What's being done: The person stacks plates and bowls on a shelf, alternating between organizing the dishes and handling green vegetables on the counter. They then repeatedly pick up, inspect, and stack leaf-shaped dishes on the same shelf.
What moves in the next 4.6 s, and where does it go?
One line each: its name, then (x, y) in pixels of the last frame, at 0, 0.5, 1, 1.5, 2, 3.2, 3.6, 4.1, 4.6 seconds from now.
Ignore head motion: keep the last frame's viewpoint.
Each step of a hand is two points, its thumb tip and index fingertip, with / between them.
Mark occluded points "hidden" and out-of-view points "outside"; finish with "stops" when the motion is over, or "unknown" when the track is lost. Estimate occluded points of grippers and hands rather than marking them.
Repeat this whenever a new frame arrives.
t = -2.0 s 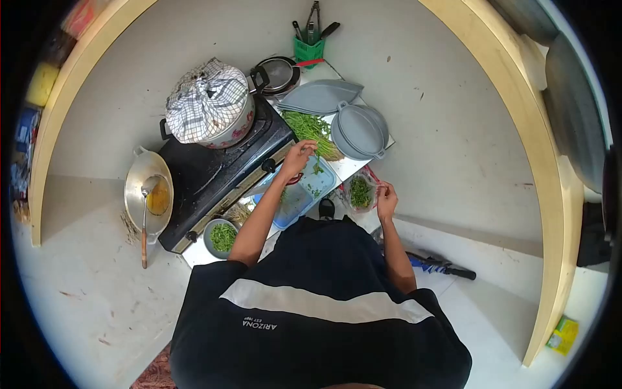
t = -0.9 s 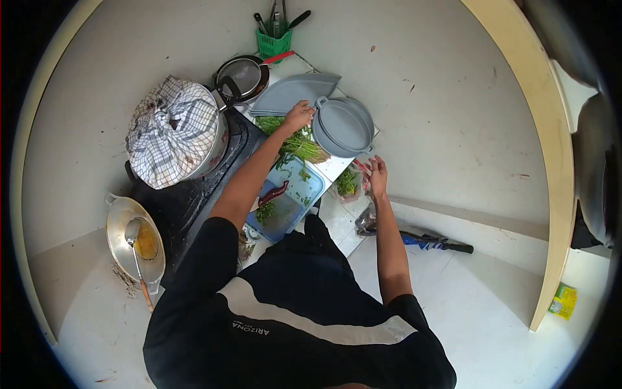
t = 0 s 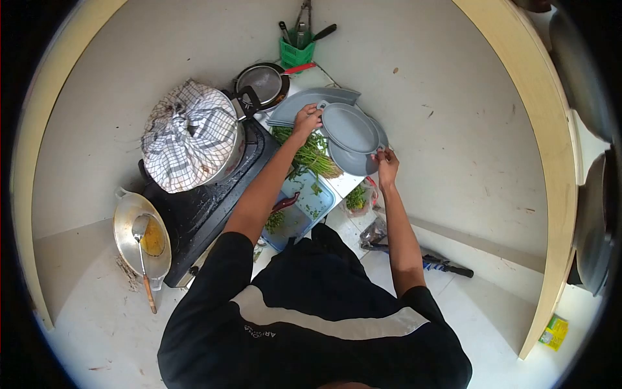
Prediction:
gray oval dish with handles: (350, 127) (320, 105) stops
round gray plate: (358, 159) (358, 159) (358, 159) (361, 143) (366, 149) (504, 386) (552, 361) (566, 306) (567, 287)
left hand: (322, 110)/(317, 105) (290, 105)/(285, 99) (294, 110)/(284, 105) (327, 146)/(323, 135) (344, 146)/(335, 142) (471, 357)/(496, 330) unknown
right hand: (380, 150)/(381, 147) (352, 108)/(356, 104) (354, 102)/(356, 98) (384, 155)/(393, 153) (384, 166)/(389, 162) (491, 374)/(503, 365) (563, 338)/(568, 322) (566, 305)/(571, 291) (547, 366)/(554, 357)

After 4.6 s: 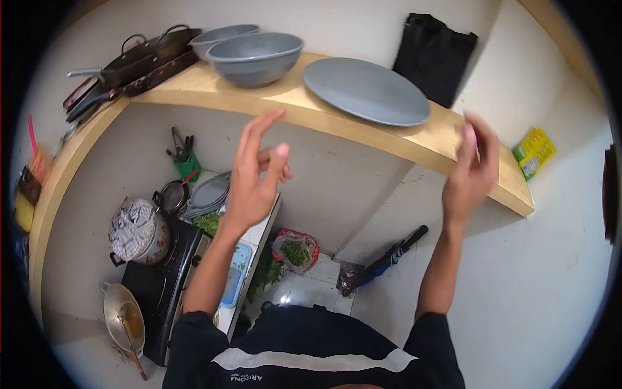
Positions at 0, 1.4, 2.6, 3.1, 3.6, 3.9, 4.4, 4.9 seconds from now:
round gray plate: (249, 202) (249, 202) (245, 224) (250, 226) (310, 190) (376, 130) (384, 83) (372, 88)
left hand: (283, 142)/(281, 117) (229, 215)/(226, 214) (212, 224)/(214, 222) (204, 229)/(207, 225) (216, 198)/(219, 183) (276, 106)/(278, 90) (334, 67)/(329, 65) (323, 84)/(313, 81)
right hand: (470, 129)/(470, 118) (266, 208)/(268, 208) (273, 230)/(277, 221) (289, 235)/(294, 221) (389, 234)/(406, 204) (466, 149)/(466, 125) (439, 88)/(430, 86) (424, 89)/(420, 87)

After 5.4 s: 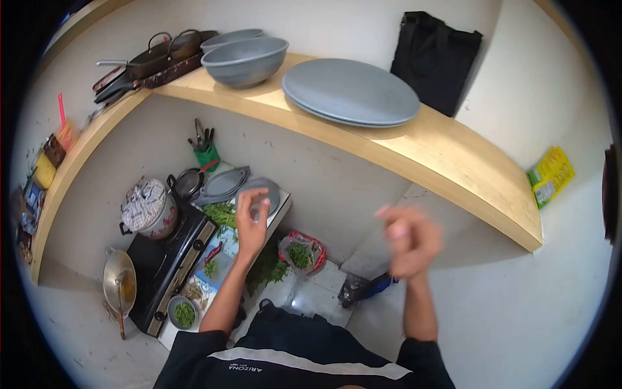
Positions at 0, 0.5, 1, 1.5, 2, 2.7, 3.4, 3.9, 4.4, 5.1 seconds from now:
round gray plate: (266, 193) (266, 193) (266, 193) (261, 200) (262, 202) (254, 217) (270, 215) (347, 144) (371, 71) (356, 86)
left hand: (267, 201)/(266, 193) (240, 253)/(242, 252) (226, 212)/(228, 212) (241, 197)/(234, 198) (240, 200)/(234, 201) (220, 223)/(220, 220) (208, 218)/(209, 213) (229, 148)/(230, 119) (296, 64)/(298, 57) (291, 78)/(287, 77)
right hand: (394, 221)/(385, 211) (302, 271)/(300, 272) (272, 225)/(270, 227) (274, 212)/(281, 208) (275, 216)/(281, 210) (278, 222)/(284, 214) (323, 251)/(335, 231) (459, 189)/(465, 154) (448, 83)/(444, 79) (421, 95)/(421, 94)

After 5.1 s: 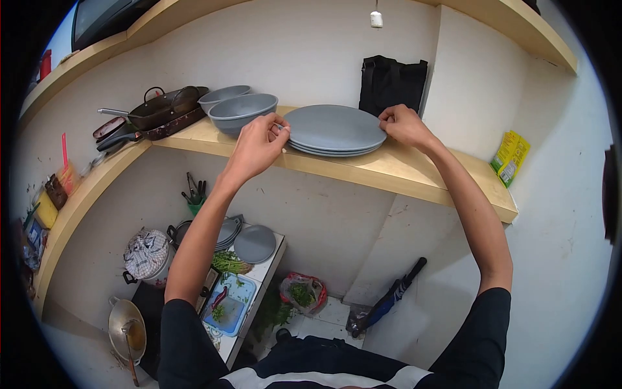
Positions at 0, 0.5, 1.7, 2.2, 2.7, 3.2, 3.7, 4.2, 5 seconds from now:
round gray plate: (255, 243) (255, 243) (255, 243) (255, 243) (258, 245) (258, 246) (257, 254) (262, 262) (327, 246)
left hand: (287, 127)/(283, 127) (277, 186)/(273, 175) (230, 269)/(232, 267) (234, 257)/(230, 256) (241, 253)/(240, 253) (245, 253)/(244, 259) (232, 255)/(231, 254) (234, 265)/(231, 261) (255, 239)/(253, 234)
right hand: (385, 125)/(384, 124) (403, 151)/(407, 143) (284, 283)/(282, 284) (267, 260)/(270, 259) (272, 258)/(278, 254) (270, 257)/(277, 251) (277, 262)/(281, 255) (287, 263)/(291, 254) (391, 270)/(398, 248)

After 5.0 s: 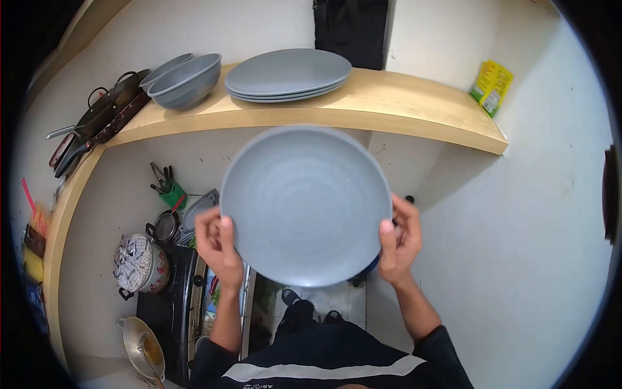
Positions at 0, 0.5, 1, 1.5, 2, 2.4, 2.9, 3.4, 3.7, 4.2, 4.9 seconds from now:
round gray plate: (306, 205) (299, 49) (289, 66) (283, 72) stops
round gray plate: (235, 214) (235, 214) (235, 214) (235, 214) (235, 214) (235, 214) (235, 214) (239, 215) (235, 215) (239, 226) (262, 243)
left hand: (223, 217)/(220, 211) (225, 60)/(227, 54) (230, 76)/(225, 80) (224, 77)/(221, 75) (245, 233)/(248, 231) (231, 253)/(233, 250) (215, 246)/(218, 244) (224, 226)/(222, 228) (216, 218)/(220, 224) (215, 232)/(215, 229) (233, 252)/(233, 250)
right hand: (385, 221)/(389, 194) (373, 33)/(364, 34) (346, 56)/(345, 58) (355, 50)/(361, 45) (304, 245)/(299, 245) (272, 251)/(268, 253) (254, 245)/(252, 248) (257, 228)/(261, 227) (257, 227)/(259, 226) (257, 238)/(260, 233) (290, 248)/(291, 243)

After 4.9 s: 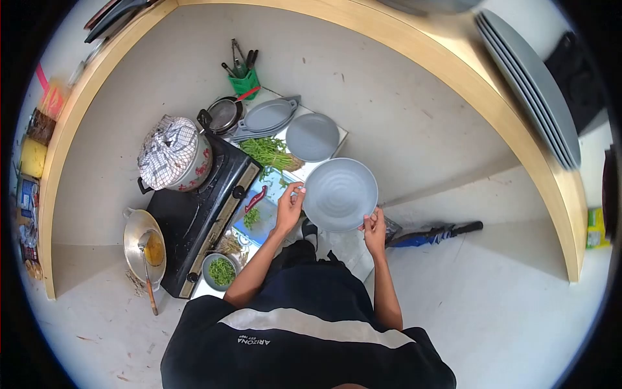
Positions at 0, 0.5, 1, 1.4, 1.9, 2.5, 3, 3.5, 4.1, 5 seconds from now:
round gray plate: (340, 194) (363, 242) (435, 257) (542, 247) (581, 98) (549, 89) (546, 85) (547, 87) stops
left hand: (304, 192)/(304, 188) (321, 235)/(320, 238) (366, 252)/(360, 255) (492, 252)/(461, 257) (566, 54)/(544, 68) (527, 49)/(494, 57) (535, 114)/(490, 48) (547, 129)/(508, 49) (365, 174)/(367, 164) (288, 153)/(287, 149)
right hand: (367, 216)/(370, 210) (392, 262)/(394, 256) (464, 291)/(470, 279) (559, 288)/(566, 266) unknown

